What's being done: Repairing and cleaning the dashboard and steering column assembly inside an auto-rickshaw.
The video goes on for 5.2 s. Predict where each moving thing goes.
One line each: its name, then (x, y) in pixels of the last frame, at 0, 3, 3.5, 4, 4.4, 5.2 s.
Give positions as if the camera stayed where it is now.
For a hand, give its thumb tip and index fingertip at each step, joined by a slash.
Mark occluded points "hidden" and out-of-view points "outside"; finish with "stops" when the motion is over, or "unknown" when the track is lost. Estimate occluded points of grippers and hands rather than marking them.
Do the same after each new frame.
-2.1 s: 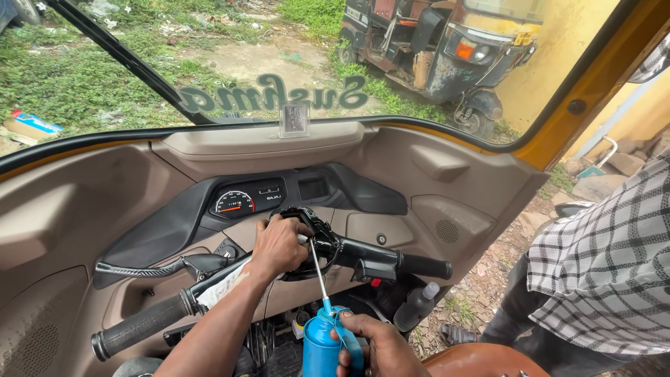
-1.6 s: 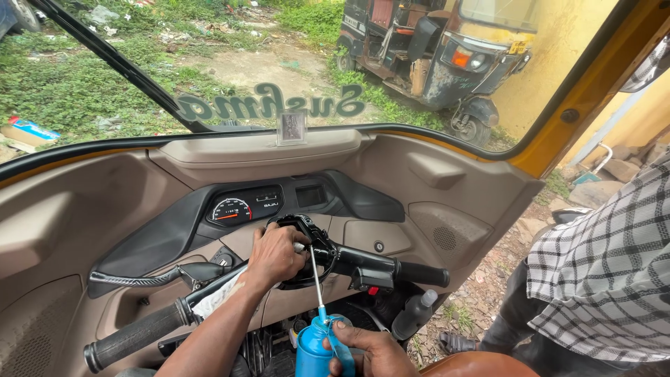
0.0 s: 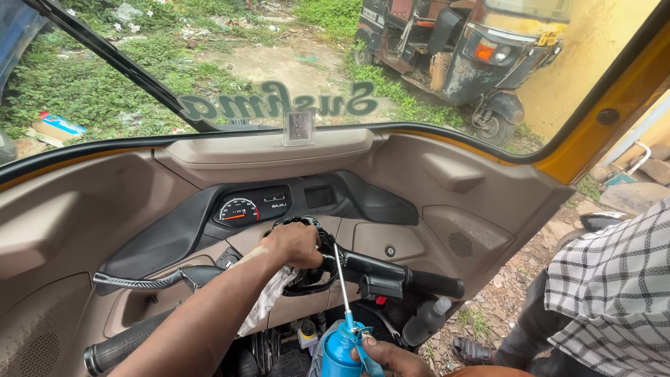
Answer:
blue oil can with long spout: (344, 354) hidden hidden (404, 318) (375, 206) (341, 190)
white cleaning rag: (266, 299) (234, 210) (261, 250) (264, 238) stops
left hand: (310, 257)/(314, 250) (237, 215)/(243, 210) (254, 255)/(273, 245) (256, 246)/(278, 230) (254, 248)/(276, 234) (252, 246)/(280, 237)

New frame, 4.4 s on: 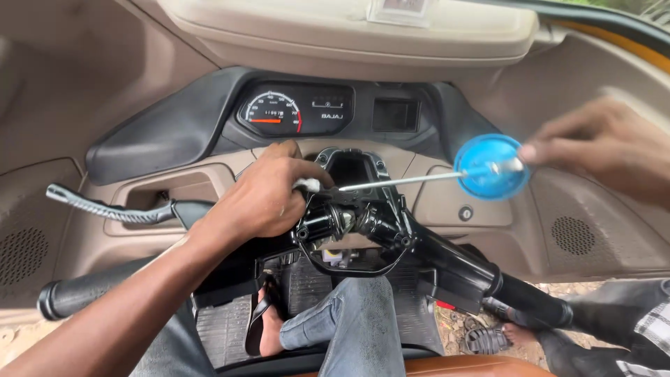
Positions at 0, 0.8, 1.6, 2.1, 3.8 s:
blue oil can with long spout: (491, 168) (451, 130) (444, 131) (442, 133) (575, 215)
white cleaning rag: (307, 185) (306, 179) (303, 176) (302, 178) (319, 201)
left hand: (289, 194)/(327, 178) (287, 189)/(331, 182) (284, 191)/(325, 189) (283, 192)/(321, 190) (297, 204)/(310, 197)
right hand: (528, 159)/(534, 164) (481, 113)/(474, 114) (472, 119)/(465, 118) (463, 118)/(459, 121) outside/(639, 223)

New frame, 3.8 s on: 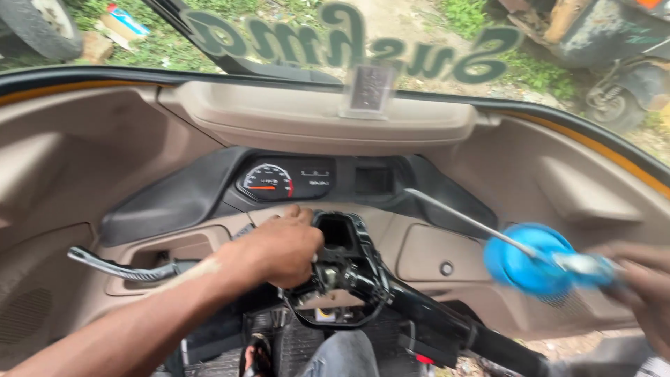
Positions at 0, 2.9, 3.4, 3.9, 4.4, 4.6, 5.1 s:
white cleaning rag: (315, 258) (352, 355) (360, 324) (350, 309) (359, 359) (334, 323) (280, 323)
left hand: (297, 261)/(308, 255) outside/(350, 349) (238, 352)/(251, 323) (200, 294)/(197, 281) (202, 295)/(199, 284) (206, 295)/(203, 283) (206, 287)/(201, 275)
right hand: (606, 266)/(582, 265) outside/(363, 373) (351, 332)/(370, 292) (346, 335)/(361, 297) (366, 364)/(376, 349) (320, 323)/(327, 320) (291, 326)/(302, 310)

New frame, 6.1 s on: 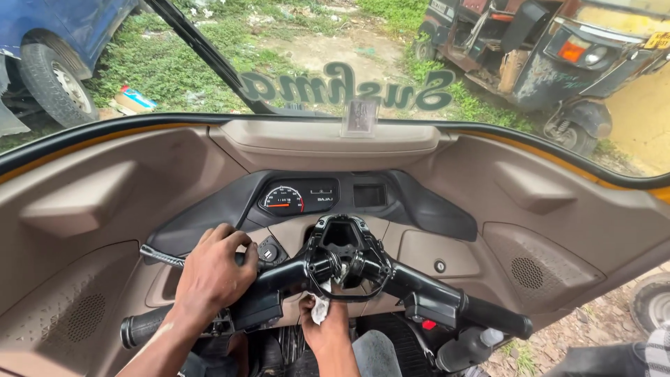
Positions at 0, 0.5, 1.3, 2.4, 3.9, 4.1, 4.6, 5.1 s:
white cleaning rag: (320, 304) (325, 312) (334, 326) (311, 319) (348, 316) (349, 313) (374, 289) (352, 273)

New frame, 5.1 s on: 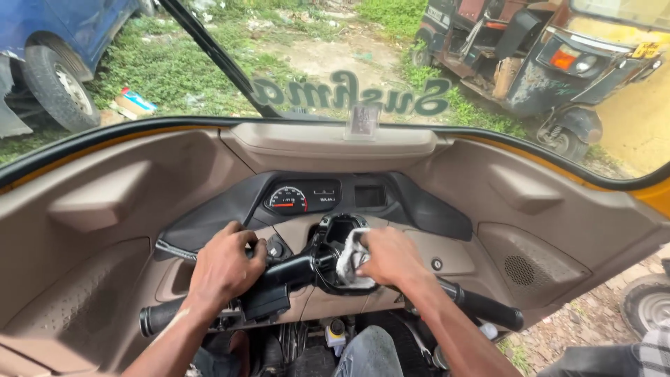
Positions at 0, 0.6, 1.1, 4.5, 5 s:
white cleaning rag: (353, 259) (325, 256) (322, 245) hidden hidden
left hand: (262, 245)/(256, 241) (262, 248)/(255, 247) (263, 247)/(257, 246) (279, 247)/(271, 236) outside/(389, 350)
right hand: (364, 274)/(368, 255) (340, 265)/(336, 255) (333, 264)/(338, 248) unknown

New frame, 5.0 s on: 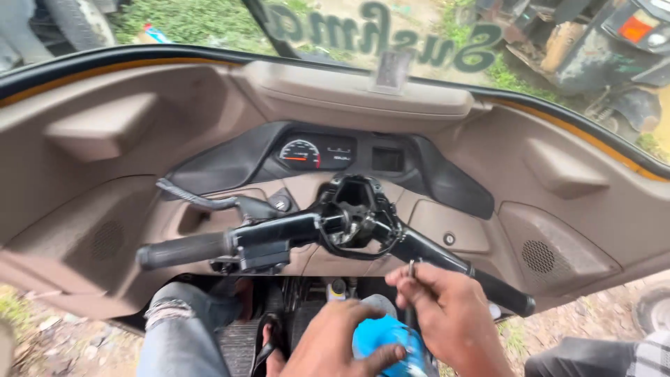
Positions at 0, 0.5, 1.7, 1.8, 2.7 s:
blue oil can with long spout: (385, 346) (305, 364) (338, 340) stops
left hand: (396, 361)/(380, 315) (309, 344)/(311, 332) (357, 322)/(341, 282) (358, 323)/(345, 285) (358, 321)/(349, 300)
right hand: (406, 290)/(394, 288) (309, 370)/(331, 341) (330, 367)/(332, 353) stops

